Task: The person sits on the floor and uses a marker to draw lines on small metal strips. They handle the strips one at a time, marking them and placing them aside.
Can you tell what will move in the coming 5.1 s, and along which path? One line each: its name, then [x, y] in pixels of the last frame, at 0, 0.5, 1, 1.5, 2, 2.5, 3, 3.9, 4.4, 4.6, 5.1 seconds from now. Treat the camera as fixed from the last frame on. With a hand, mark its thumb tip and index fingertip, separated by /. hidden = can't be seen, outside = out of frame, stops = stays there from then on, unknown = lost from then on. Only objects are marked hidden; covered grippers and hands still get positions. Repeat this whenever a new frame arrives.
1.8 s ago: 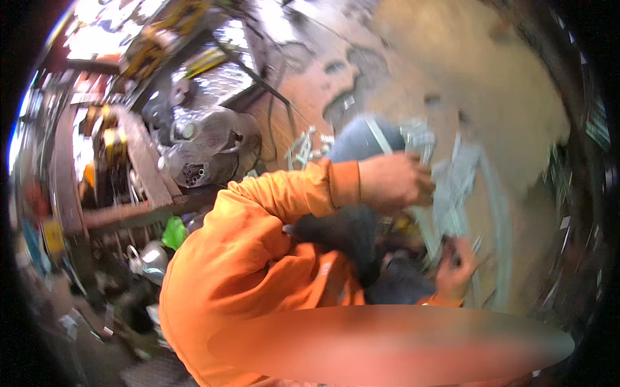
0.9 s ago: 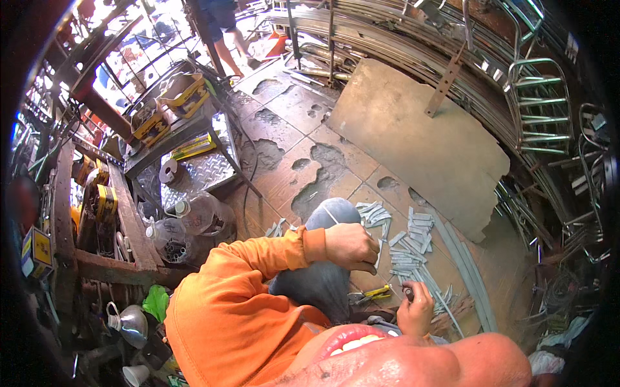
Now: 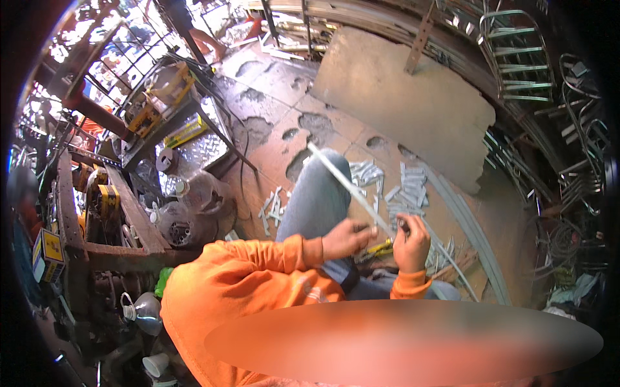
long thin metal strip: [386, 227] [406, 255] [400, 248] [368, 219] [374, 194] [322, 144] [320, 143] [382, 186] [321, 141] stops
white marker pen: [404, 227] [367, 193] [364, 194] [411, 228] [334, 157] [340, 153] [339, 156] [338, 155] [327, 148] stops
left hand: [376, 230]/[370, 242] [331, 169]/[341, 182] [342, 172]/[350, 181] [317, 160]/[330, 163] [331, 172]/[336, 166] [317, 149]/[326, 149] [319, 146]/[325, 149] [320, 154]/[327, 154] [325, 174]/[325, 177] [329, 174]/[329, 176] [345, 229]/[326, 222]
right hand: [399, 228]/[398, 215] [360, 197]/[362, 185] [362, 200]/[366, 184] [401, 219]/[400, 213] [321, 155]/[323, 146] [327, 152]/[329, 149] [326, 157]/[327, 150] [331, 158]/[333, 150] [327, 152]/[331, 148] [325, 154]/[330, 145] [322, 153]/[327, 145]

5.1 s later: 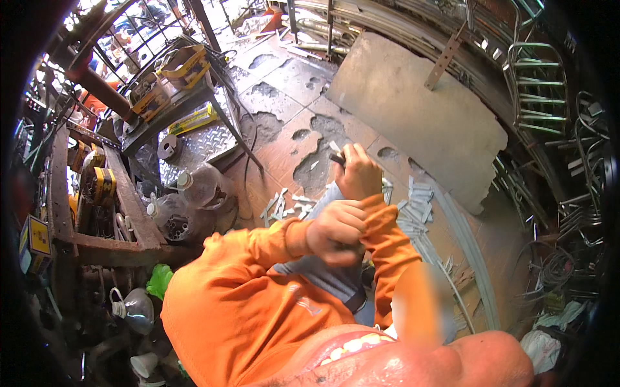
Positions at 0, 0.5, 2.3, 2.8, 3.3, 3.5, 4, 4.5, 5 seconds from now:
long thin metal strip: [335, 148] [448, 266] [383, 259] [435, 226] [505, 214] [578, 224] [541, 111] [405, 208] [381, 232]
white marker pen: [339, 160] [340, 146] [402, 271] [479, 271] [542, 236] [556, 221] [554, 186] [446, 264] [427, 278]
left hand: [361, 251]/[342, 242] [425, 356]/[429, 345] [286, 129]/[293, 134] [329, 101]/[329, 136] [489, 218]/[486, 196] [487, 216]/[496, 210] [489, 235]/[496, 230] [323, 97]/[340, 80] [282, 119]/[294, 121]
right hand: [337, 163]/[344, 156] [335, 150]/[346, 141] [403, 269]/[409, 264] [480, 257]/[484, 255] [528, 206]/[533, 189] [509, 204]/[517, 194] [548, 170]/[545, 170] [435, 252]/[436, 254] [416, 270]/[421, 271]

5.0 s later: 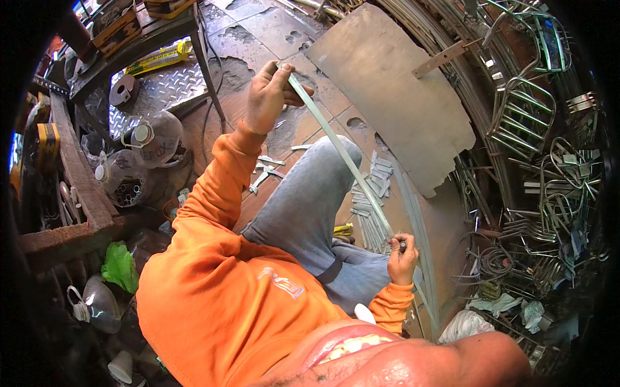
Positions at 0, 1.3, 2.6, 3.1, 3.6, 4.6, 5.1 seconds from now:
long thin metal strip: [373, 201] [357, 211] [375, 228] [339, 159] [326, 142] [324, 135] [325, 135]
white marker pen: [402, 247] [389, 260] [413, 279] [363, 165] [352, 160] [342, 155] [346, 159]
left hand: [284, 64]/[295, 69] [281, 96]/[290, 104] [311, 135]/[314, 137] [326, 140]/[330, 139] [320, 139]/[331, 139] [317, 136]/[327, 133] [323, 138]/[324, 147]
right hand: [392, 238]/[396, 239] [381, 254]/[383, 254] [405, 272]/[407, 272] [351, 164]/[357, 160] [335, 152]/[340, 148] [326, 143]/[330, 142] [328, 151]/[332, 141]

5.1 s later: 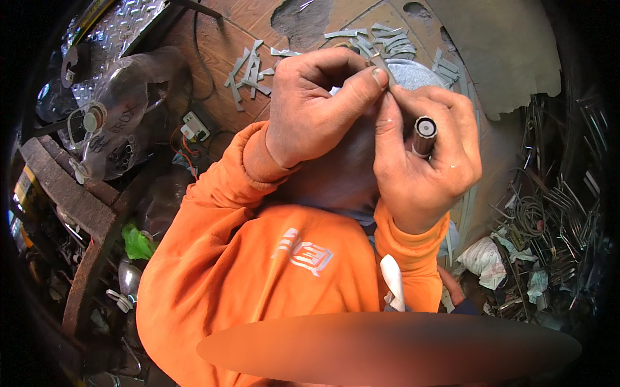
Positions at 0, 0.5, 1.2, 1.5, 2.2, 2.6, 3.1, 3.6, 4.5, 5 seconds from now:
long thin metal strip: [384, 68] [390, 75] [385, 71] [421, 148] [415, 112] [406, 81] [404, 76] [404, 77] [412, 93] [421, 124]
white marker pen: [423, 137] [430, 140] [423, 131] [479, 166] [446, 146] [426, 120] [431, 128] [432, 129] [433, 134] [472, 182]
left hand: [381, 76]/[380, 87] [386, 86]/[379, 92] [383, 75]/[379, 87] [376, 72]/[374, 89] [386, 62]/[390, 78] [391, 71]/[393, 85] [387, 84]/[393, 85] [377, 79]/[381, 77] [399, 83]/[396, 83] [388, 76]/[383, 86]
right hand: [388, 103]/[399, 91] [390, 109]/[402, 95] [386, 99]/[398, 91] [474, 143]/[485, 114] [415, 135]/[430, 125] [401, 109]/[409, 97] [399, 97]/[411, 101] [396, 96]/[408, 98] [404, 102]/[411, 94] [425, 131]/[443, 125]

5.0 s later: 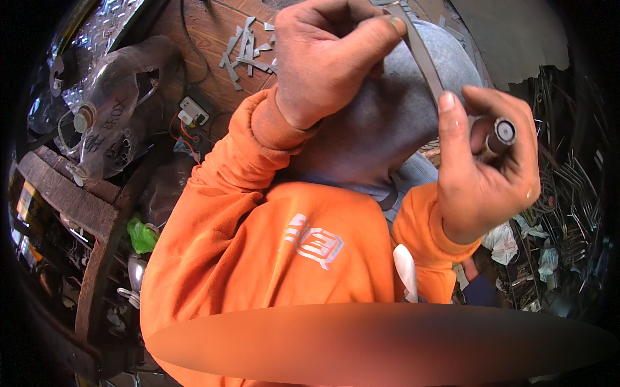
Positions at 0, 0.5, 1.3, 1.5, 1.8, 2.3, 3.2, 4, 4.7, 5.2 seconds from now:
long thin metal strip: [431, 77] [404, 29] [403, 30] [398, 28] [387, 24] [400, 26] [391, 25] [410, 50] [443, 128] [443, 132]
white marker pen: [494, 141] [441, 87] [437, 87] [427, 82] [411, 74] [433, 77] [429, 73] hidden hidden [433, 173]
left hand: [389, 30]/[384, 40] [374, 27]/[376, 35] [359, 19]/[371, 16] [359, 20]/[366, 17] [353, 18]/[361, 17] [359, 140]/[338, 136] [345, 24]/[351, 32] [391, 31]/[388, 41] [358, 20]/[359, 33] [358, 8]/[361, 22]
right hand: [436, 85]/[456, 77] [403, 55]/[417, 46] [397, 53]/[415, 54] [395, 53]/[411, 55] [389, 54]/[404, 52] [400, 49]/[417, 53] [394, 48]/[411, 55] [421, 71]/[434, 56] [443, 40]/[439, 21] [440, 183]/[414, 158]

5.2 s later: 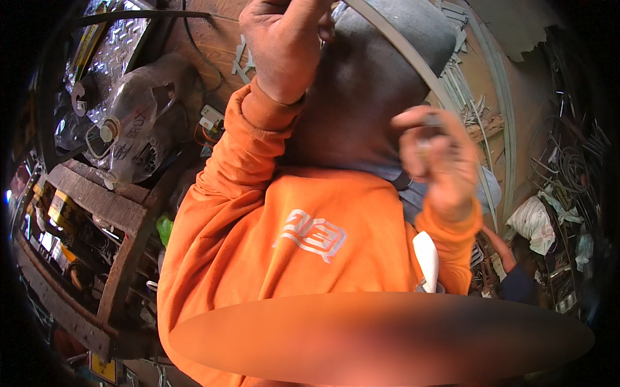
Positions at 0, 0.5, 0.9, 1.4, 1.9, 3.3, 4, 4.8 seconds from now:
long thin metal strip: [438, 92] [451, 111] [456, 125] [434, 96] [393, 42] [397, 45] stops
white marker pen: [430, 134] [358, 164] [403, 188] [435, 193] outside outside outside outside
left hand: outside/[324, 2] outside outside outside/[334, 1] [337, 3]/[340, 9] [335, 2]/[340, 14] unknown
right hand: [438, 143]/[407, 122] [328, 166]/[339, 157] [355, 182]/[359, 167] [427, 192]/[443, 131] [380, 35]/[380, 10] outside outside outside

